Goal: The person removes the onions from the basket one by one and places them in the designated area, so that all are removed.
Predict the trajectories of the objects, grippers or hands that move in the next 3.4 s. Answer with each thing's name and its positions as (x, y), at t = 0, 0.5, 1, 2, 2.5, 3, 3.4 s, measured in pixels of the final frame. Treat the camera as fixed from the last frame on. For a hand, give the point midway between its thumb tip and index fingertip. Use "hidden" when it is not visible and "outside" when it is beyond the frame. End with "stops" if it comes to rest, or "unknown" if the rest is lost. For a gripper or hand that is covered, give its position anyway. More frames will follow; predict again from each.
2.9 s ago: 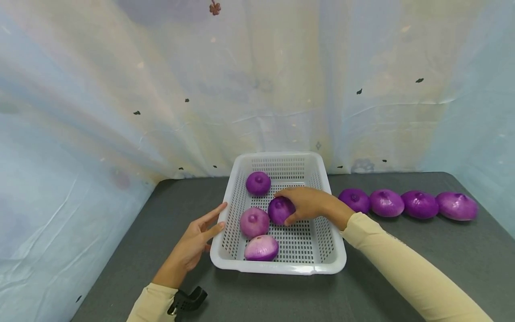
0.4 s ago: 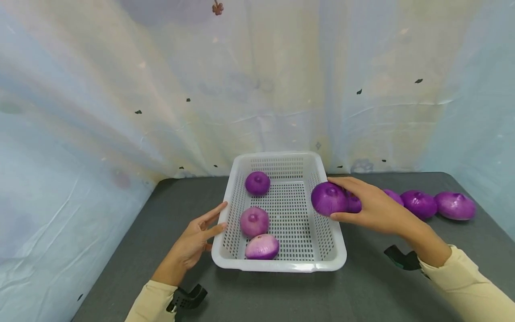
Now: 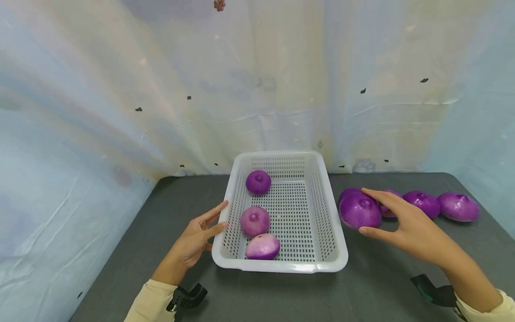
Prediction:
round dark purple onion: (360, 211) (366, 217) (365, 221) (363, 227) stops
right hand: (358, 211) (365, 218) (362, 221) (360, 228) (360, 228) (341, 195) (296, 168)

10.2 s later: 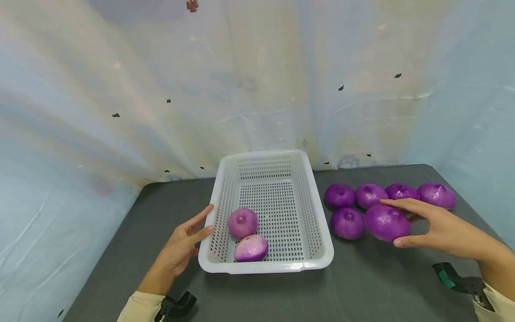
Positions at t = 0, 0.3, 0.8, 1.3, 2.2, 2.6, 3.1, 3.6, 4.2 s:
right hand: (385, 223) (390, 222) (386, 226) (383, 228) (383, 224) (384, 223) (389, 217) (372, 208) (309, 190)

